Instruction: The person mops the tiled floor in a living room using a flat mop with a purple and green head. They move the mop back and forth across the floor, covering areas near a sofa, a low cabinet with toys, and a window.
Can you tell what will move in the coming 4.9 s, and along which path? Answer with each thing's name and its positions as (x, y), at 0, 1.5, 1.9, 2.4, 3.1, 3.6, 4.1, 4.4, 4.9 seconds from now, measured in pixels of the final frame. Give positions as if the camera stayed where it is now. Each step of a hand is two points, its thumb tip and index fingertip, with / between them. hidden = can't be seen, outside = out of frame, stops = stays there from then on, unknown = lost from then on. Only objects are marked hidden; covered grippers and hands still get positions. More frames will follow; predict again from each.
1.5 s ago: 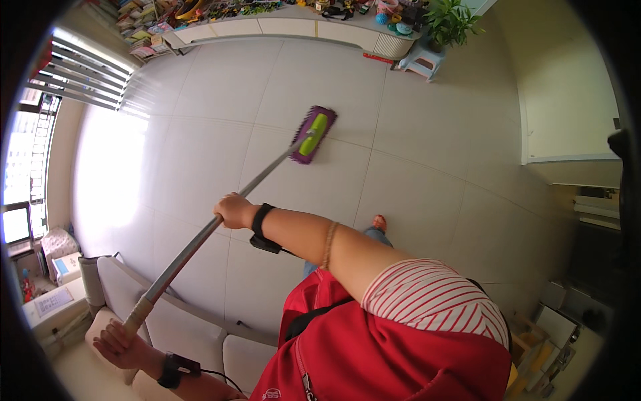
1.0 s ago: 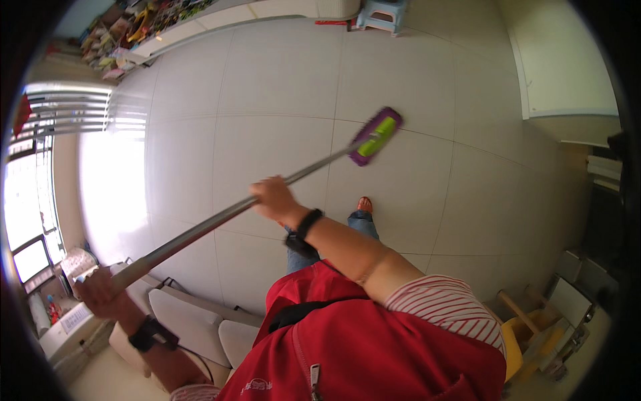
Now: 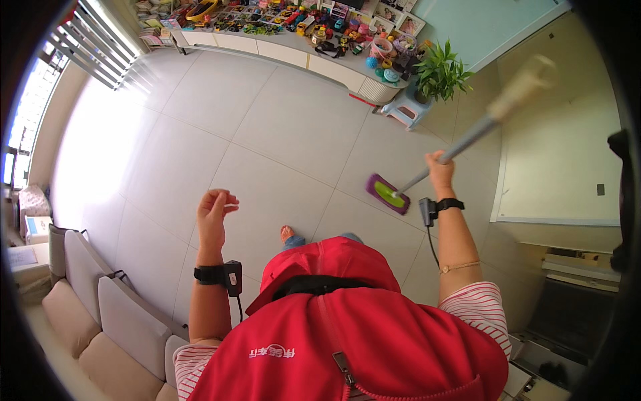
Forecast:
flat mop with purple and green head and metal handle: (423, 175) (379, 41) (373, 36) (373, 37) (301, 52) (272, 47) (249, 49) (317, 68) (392, 155)
left hand: (223, 193)/(228, 193) (231, 102)/(233, 106) (243, 101)/(245, 105) (242, 111)/(243, 116) outside (71, 48)/(70, 62) (85, 76)/(98, 74) outside/(149, 7) (347, 89)/(354, 96)
right hand: (428, 155)/(432, 163) (385, 30)/(391, 31) (380, 27)/(385, 28) (380, 29)/(386, 30) (309, 54)/(313, 56) (232, 87)/(233, 86) (224, 81)/(224, 82) (276, 86)/(277, 86) (384, 180)/(389, 184)

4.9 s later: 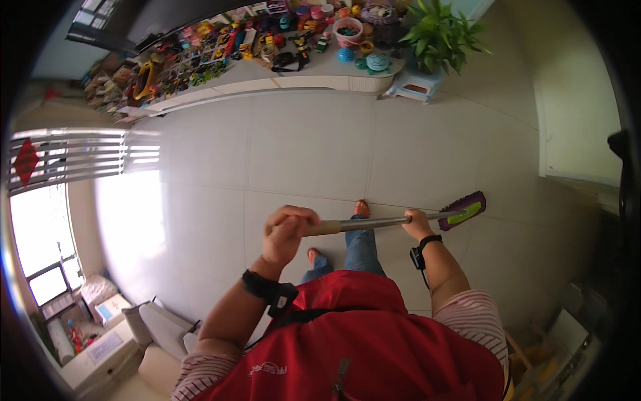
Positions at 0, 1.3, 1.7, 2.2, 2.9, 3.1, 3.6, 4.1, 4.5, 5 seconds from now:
flat mop with purple and green head and metal handle: (397, 221) (507, 260) (480, 301) (404, 286) (532, 225) (541, 264) (513, 281) (486, 186) (533, 162) (511, 282)
left hand: (293, 215)/(307, 217) (451, 289)/(452, 298) (372, 349)/(378, 344) outside/(283, 400) (511, 311)/(515, 302) (538, 275)/(538, 266) (424, 357)/(429, 350) (440, 336)/(432, 328) (515, 262)/(511, 247) (505, 296)/(508, 287)
right hand: (403, 218)/(410, 221) (462, 247)/(464, 246) (441, 287)/(444, 286) (375, 306)/(373, 305) (495, 223)/(494, 220) (506, 254)/(509, 254) (473, 275)/(475, 275) (458, 205)/(456, 206) (495, 169)/(496, 168) (495, 270)/(499, 272)

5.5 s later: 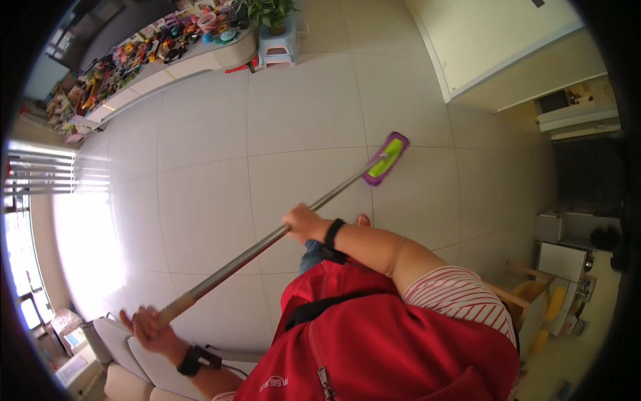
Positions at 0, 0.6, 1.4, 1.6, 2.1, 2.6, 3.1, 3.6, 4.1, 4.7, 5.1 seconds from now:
flat mop with purple and green head and metal handle: (322, 200) (338, 223) (324, 354) (291, 377) outside outside (181, 387) (255, 353) (205, 400) outside (157, 389)
left hand: (134, 322)/(121, 306) (183, 381)/(175, 370) outside outside outside outside outside (204, 387)/(204, 382) outside outside outside
right hand: (291, 231)/(292, 227) (299, 245)/(301, 242) (334, 319)/(337, 317) (293, 355)/(293, 352) (245, 400)/(245, 400) outside (198, 386)/(198, 385) (284, 326)/(285, 321) (221, 376)/(219, 373) outside (183, 390)/(182, 389)

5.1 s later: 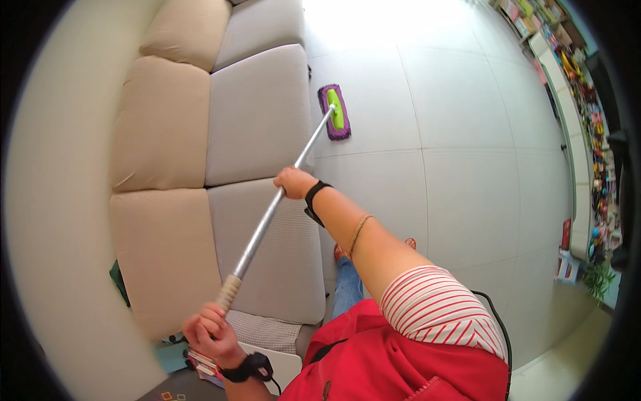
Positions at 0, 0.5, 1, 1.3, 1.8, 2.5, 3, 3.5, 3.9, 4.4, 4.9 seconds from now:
flat mop with purple and green head and metal handle: (301, 158) (490, 215) (473, 319) (440, 313) (291, 251) (397, 335) (453, 365) (430, 249) (382, 136) (534, 169) (525, 307)
left hand: (199, 325)/(198, 316) (281, 67)/(293, 87) (485, 274)/(490, 276) (415, 242)/(424, 241) (82, 312)/(77, 303) (306, 325)/(322, 321) (463, 338)/(469, 335) (183, 278)/(182, 254) (207, 282)/(202, 264) unknown
right hand: (283, 193)/(282, 190) (429, 195)/(433, 196) (458, 316)/(460, 317) (431, 304)/(434, 307) (246, 244)/(252, 240) (387, 314)/(393, 316) (443, 352)/(444, 355) (372, 241)/(374, 242) (331, 164)/(330, 162) (483, 133)/(487, 137) (500, 302)/(504, 305)

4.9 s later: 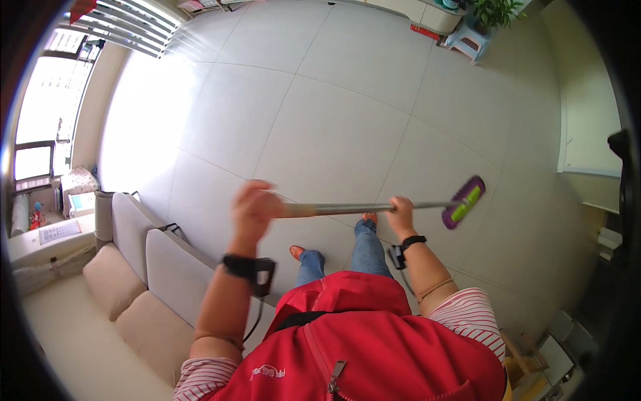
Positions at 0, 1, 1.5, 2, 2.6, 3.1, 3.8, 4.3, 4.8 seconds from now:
flat mop with purple and green head and metal handle: (379, 208) (189, 223) (163, 194) (177, 235) (176, 200) (165, 213) (254, 65) (252, 122) (183, 138)
left hand: (263, 192)/(269, 183) (124, 326)/(118, 319) (121, 306)/(121, 304) (131, 355)/(138, 361) (144, 317)/(144, 315) (102, 326)/(101, 321) (103, 91)/(102, 97) (122, 166)/(123, 166) (51, 234)/(49, 221)
right hand: (387, 208)/(394, 206) (198, 252)/(201, 249) (185, 222)/(187, 221) (187, 268)/(188, 269) (200, 226)/(201, 226) (159, 242)/(160, 242) (237, 92)/(241, 92) (247, 152)/(249, 151) (156, 167)/(156, 168)

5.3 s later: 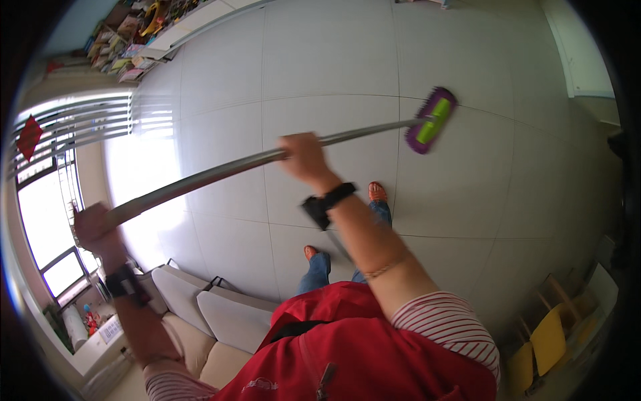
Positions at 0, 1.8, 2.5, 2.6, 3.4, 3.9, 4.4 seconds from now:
flat mop with purple and green head and metal handle: (333, 138) (337, 273) (179, 292) (179, 289) (317, 317) (208, 319) (223, 310)
left hand: (78, 215)/(83, 222) (190, 310)/(192, 299) (146, 381)/(144, 378) (139, 382)/(133, 377) (219, 344)/(222, 346) (167, 388)/(168, 389) (139, 389)/(132, 382)
right hand: (284, 152)/(291, 155) (348, 248)/(353, 250) (181, 302)/(182, 303) (178, 300)/(178, 301) (340, 289)/(342, 291) (210, 324)/(211, 324) (207, 322)/(207, 321)

